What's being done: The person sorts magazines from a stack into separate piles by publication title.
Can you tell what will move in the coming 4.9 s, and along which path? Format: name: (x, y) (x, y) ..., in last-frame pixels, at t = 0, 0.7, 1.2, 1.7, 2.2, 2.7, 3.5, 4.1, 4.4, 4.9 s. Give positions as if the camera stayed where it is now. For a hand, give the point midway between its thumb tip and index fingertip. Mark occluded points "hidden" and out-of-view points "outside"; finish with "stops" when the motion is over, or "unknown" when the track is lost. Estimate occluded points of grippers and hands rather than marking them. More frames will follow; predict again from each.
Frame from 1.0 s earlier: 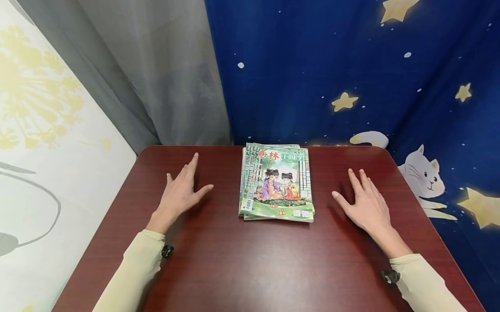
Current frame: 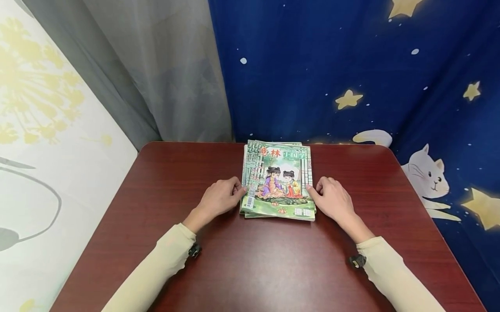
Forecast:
green illustrated Yilin magazine: (278, 179) (280, 180) (286, 182) (308, 181) (335, 178) (347, 177) (345, 174) stops
left hand: (238, 192) (242, 208) (248, 207) (272, 205) (303, 194) (320, 193) (322, 196) (323, 192) (326, 196) (307, 185)
right hand: (309, 190) (305, 193) (310, 193) (332, 190) (359, 187) (370, 186) (373, 187) (373, 187) (368, 182) (342, 174)

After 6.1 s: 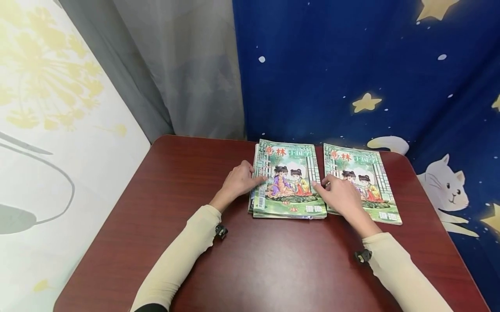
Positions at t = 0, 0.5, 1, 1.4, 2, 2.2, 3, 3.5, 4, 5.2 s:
green illustrated Yilin magazine: (288, 177) (288, 176) (291, 178) (304, 184) (349, 191) (357, 192) (367, 192) stops
left hand: (254, 176) (254, 181) (256, 183) (271, 181) (313, 189) (322, 190) (333, 190) (332, 189) (326, 177) (251, 190)
right hand: (314, 186) (312, 188) (314, 189) (327, 195) (375, 202) (385, 204) (394, 210) (397, 209) (370, 200) (305, 199)

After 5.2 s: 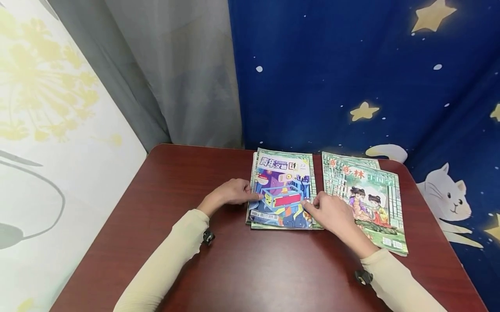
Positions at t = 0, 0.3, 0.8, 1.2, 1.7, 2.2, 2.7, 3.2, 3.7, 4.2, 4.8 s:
purple Youth Digest magazine: (281, 189) (281, 190) (278, 193) (274, 195) (251, 183) (226, 176) (211, 175) stops
left hand: (250, 199) (247, 204) (244, 208) (242, 209) (220, 199) (196, 191) (180, 190) (176, 194) (172, 189) (193, 176) (236, 182)
right hand: (305, 208) (302, 212) (299, 213) (293, 215) (271, 200) (244, 190) (227, 187) (224, 192) (232, 184) (287, 178) (316, 189)

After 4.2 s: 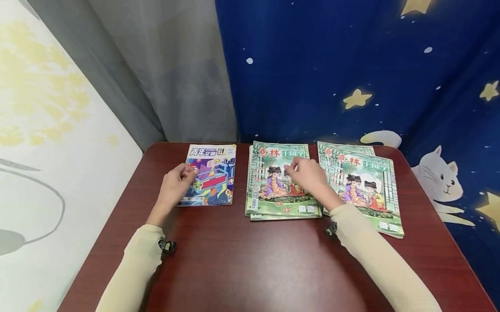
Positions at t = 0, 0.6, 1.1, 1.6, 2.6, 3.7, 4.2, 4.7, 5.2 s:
green illustrated Yilin magazine: (282, 179) (282, 179) (282, 179) (284, 180) (320, 183) (370, 200) stops
left hand: (190, 173) (233, 176) (242, 187) (247, 189) (283, 183) (333, 209) (333, 212) (323, 206) (288, 183)
right hand: (283, 169) (312, 180) (308, 188) (307, 191) (348, 195) unknown

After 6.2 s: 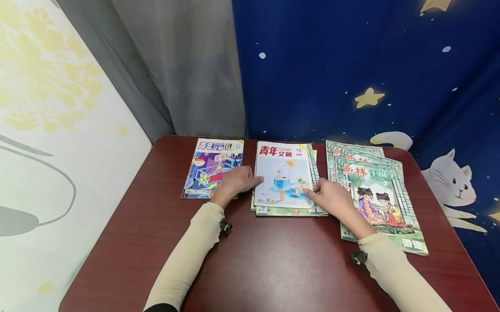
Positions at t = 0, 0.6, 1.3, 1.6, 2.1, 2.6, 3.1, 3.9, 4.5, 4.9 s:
white Youth Digest magazine: (284, 174) (285, 174) (282, 167) (274, 169) (246, 181) (213, 184) (205, 183) stops
left hand: (252, 182) (255, 186) (255, 176) (246, 175) (219, 181) (183, 184) (174, 188) (172, 189) (188, 177) (223, 175)
right hand: (307, 194) (306, 196) (302, 187) (294, 186) (265, 194) (230, 201) (219, 200) (220, 201) (240, 196) (280, 181)

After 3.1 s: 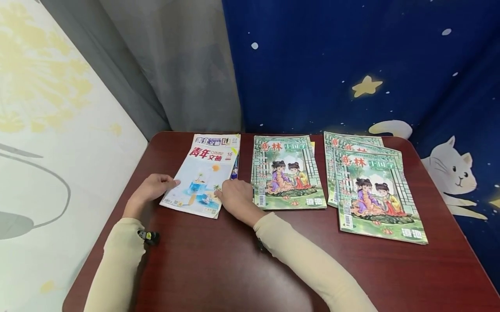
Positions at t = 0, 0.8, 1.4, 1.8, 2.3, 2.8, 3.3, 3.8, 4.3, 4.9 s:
green illustrated Yilin magazine: (287, 171) (287, 171) (287, 171) (287, 171) (287, 171) (286, 173) (286, 173) (307, 178) (350, 194) (382, 199)
left hand: (171, 186) (169, 187) (185, 174) (219, 171) (243, 180) (252, 189) (254, 187) (268, 190) (305, 206) (338, 212)
right hand: (216, 196) (217, 197) (237, 191) (277, 176) (309, 179) (310, 184) (310, 179) (333, 179) (377, 197) (410, 210)

